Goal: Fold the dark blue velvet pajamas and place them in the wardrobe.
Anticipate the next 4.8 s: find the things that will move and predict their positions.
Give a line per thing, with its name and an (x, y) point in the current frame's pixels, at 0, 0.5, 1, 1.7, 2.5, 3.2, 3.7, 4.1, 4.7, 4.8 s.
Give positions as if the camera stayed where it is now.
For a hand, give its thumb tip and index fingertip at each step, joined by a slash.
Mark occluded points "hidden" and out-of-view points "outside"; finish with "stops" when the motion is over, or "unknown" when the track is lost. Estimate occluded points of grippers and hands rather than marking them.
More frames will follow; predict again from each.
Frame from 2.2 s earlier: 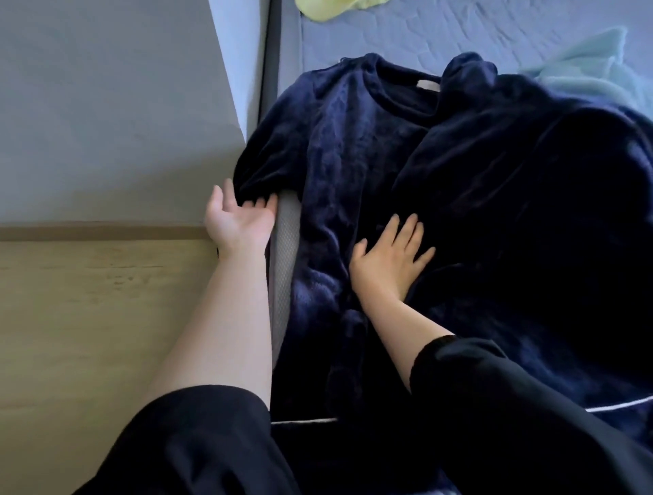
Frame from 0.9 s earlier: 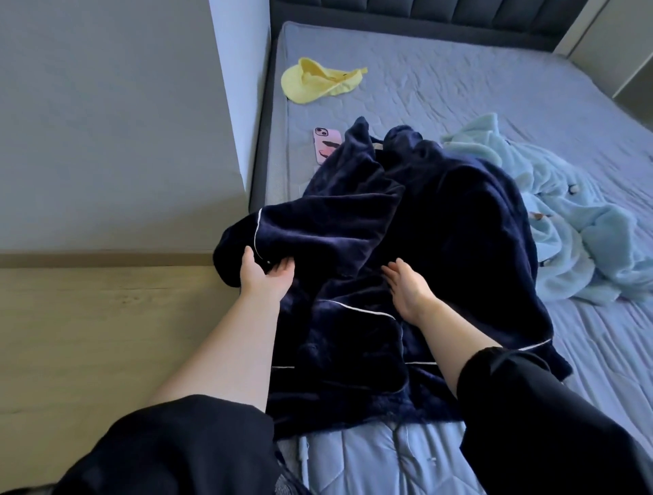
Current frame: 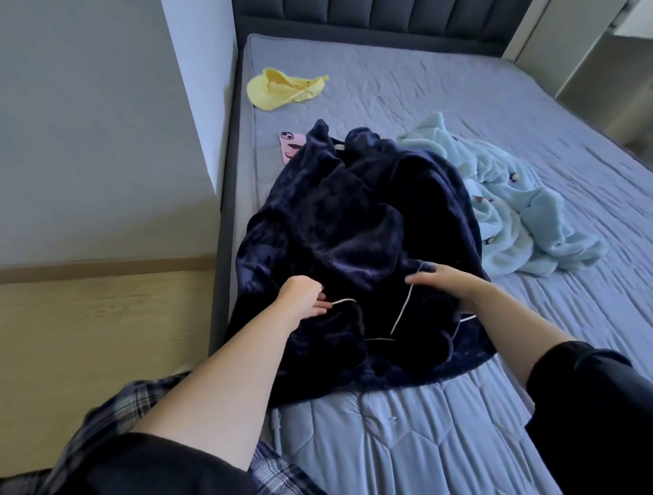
dark blue velvet pajama top: (362, 255) (362, 258) (365, 259) (361, 259) (362, 261) (354, 252) (355, 245) (357, 238) (366, 272) (368, 274)
left hand: (317, 288)/(323, 287) (349, 269)/(354, 272) (322, 287)/(328, 245) (319, 264)/(321, 240) (322, 265)/(324, 239) (279, 227)/(265, 211) (295, 188)/(283, 168) (283, 169)/(284, 165) (304, 241)/(299, 251) (318, 260)/(303, 259)
right hand: (405, 281)/(401, 279) (457, 299)/(444, 287) (416, 275)/(410, 242) (396, 249)/(400, 222) (390, 241)/(388, 213) (356, 205)/(366, 185) (374, 152)/(397, 143) (389, 150)/(390, 147) (411, 226)/(401, 236) (393, 246)/(388, 248)

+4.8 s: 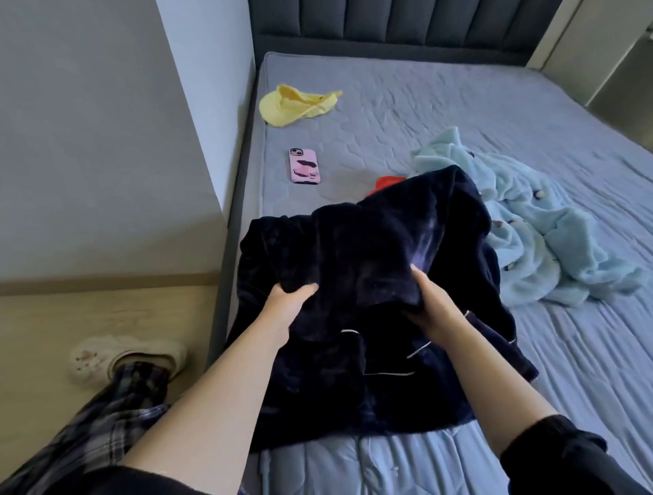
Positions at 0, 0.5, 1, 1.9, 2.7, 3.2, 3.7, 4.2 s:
dark blue velvet pajama top: (372, 301) (373, 319) (369, 319) (389, 325) (373, 321) (376, 321) (379, 324) (371, 319)
left hand: (319, 284)/(305, 282) (316, 373)/(325, 371) (295, 344)/(294, 342) (279, 263)/(248, 267) (306, 279)/(299, 251) (265, 293)/(234, 267) (276, 301)/(250, 317) (245, 308)/(236, 310)
right hand: (400, 271)/(395, 273) (462, 357)/(464, 350) (453, 352)/(453, 355) (319, 293)/(321, 258) (397, 260)/(409, 233) (339, 288)/(346, 259) (332, 308)/(339, 276) (315, 298)/(328, 271)

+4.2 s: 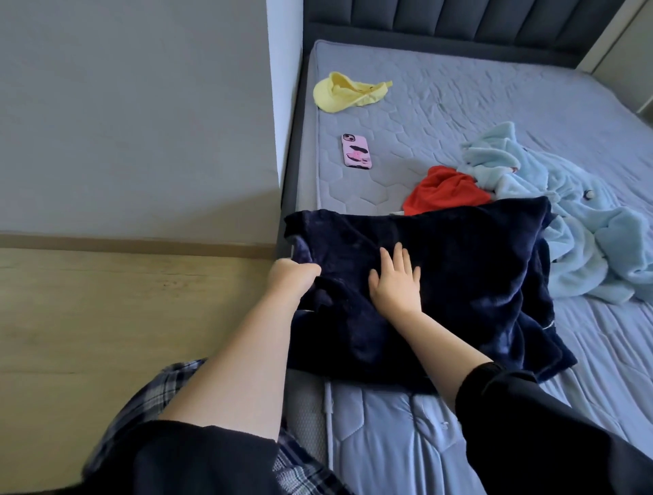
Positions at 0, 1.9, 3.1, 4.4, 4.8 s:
dark blue velvet pajama top: (428, 291) (455, 286) (372, 282) (366, 285) (372, 285)
left hand: (314, 271)/(306, 271) (424, 296)/(394, 281) (398, 283)/(388, 241) (328, 274)/(305, 255) (319, 264)/(285, 255)
right hand: (374, 269)/(385, 246) (496, 325)/(496, 329) (441, 211)/(450, 228) (371, 228)/(374, 205) (348, 249)/(348, 223)

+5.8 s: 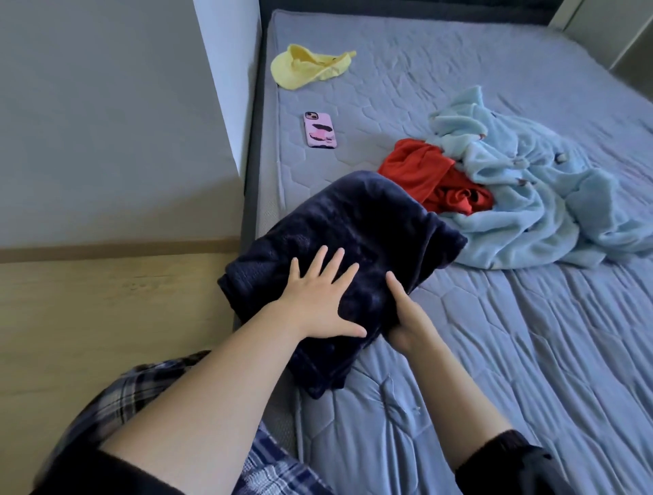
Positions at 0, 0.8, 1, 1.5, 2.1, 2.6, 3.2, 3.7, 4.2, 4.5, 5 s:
dark blue velvet pajama top: (342, 265) (309, 243) (230, 205) outside hidden hidden hidden hidden hidden hidden hidden
left hand: (363, 327)/(354, 260) (299, 248)/(290, 209) (197, 212)/(184, 186) outside unknown
right hand: (381, 273)/(368, 281) (323, 240)/(324, 237) (235, 205)/(243, 200) outside unknown

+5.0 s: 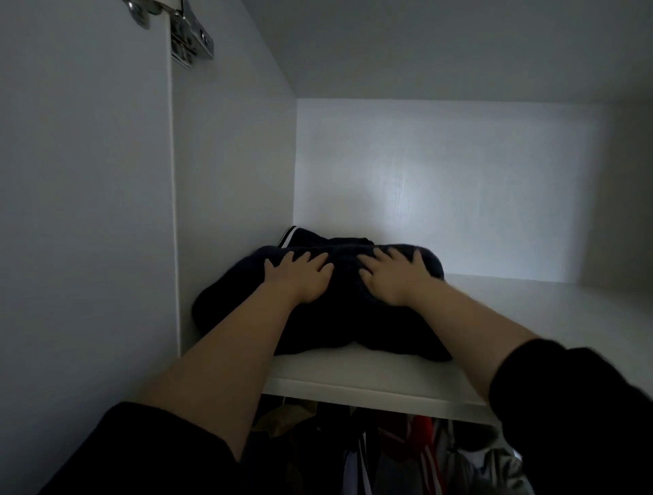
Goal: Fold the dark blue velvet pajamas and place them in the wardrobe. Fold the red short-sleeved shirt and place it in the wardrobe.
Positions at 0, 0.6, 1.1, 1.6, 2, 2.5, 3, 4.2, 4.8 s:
dark blue velvet pajama top: (337, 298) (333, 302) (406, 344) hidden hidden hidden hidden hidden hidden
left hand: (329, 263)/(324, 250) (361, 270)/(347, 251) unknown
right hand: (360, 264)/(360, 245) (414, 272)/(420, 278) unknown

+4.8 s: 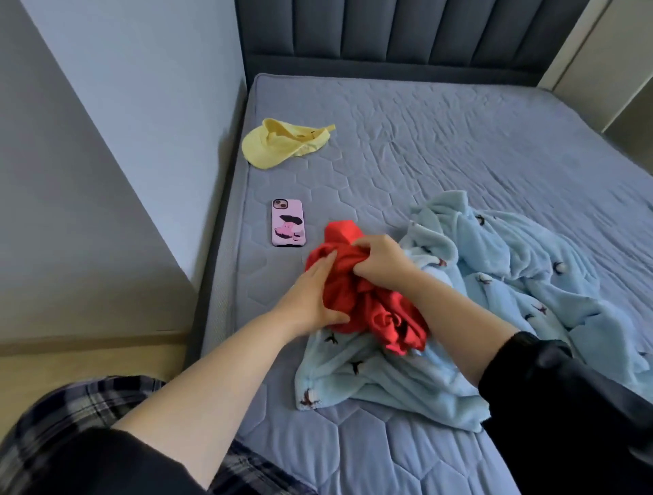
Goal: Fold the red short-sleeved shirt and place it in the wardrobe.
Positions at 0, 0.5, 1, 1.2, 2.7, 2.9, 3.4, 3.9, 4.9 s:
red short-sleeved shirt: (362, 288) (274, 267) (306, 278) (358, 278) (273, 229) (270, 231) (277, 271) (268, 270) (280, 290)
light blue fleece garment: (500, 296) (500, 296) (517, 288) (579, 273) (479, 265) stops
left hand: (349, 315)/(335, 250) (283, 272)/(263, 237) (323, 311)/(353, 288) (375, 306)/(401, 277) (244, 275)/(250, 275) (224, 272)/(231, 269) (246, 270)/(207, 244) (268, 293)/(290, 288) (272, 329)/(270, 319)
right hand: (362, 265)/(353, 261) (334, 318)/(348, 268) (439, 291)/(433, 259) (521, 293)/(524, 259) (304, 264)/(329, 240) (316, 260)/(308, 257) (316, 274)/(325, 254) (315, 302)/(299, 311) (324, 318)/(335, 329)

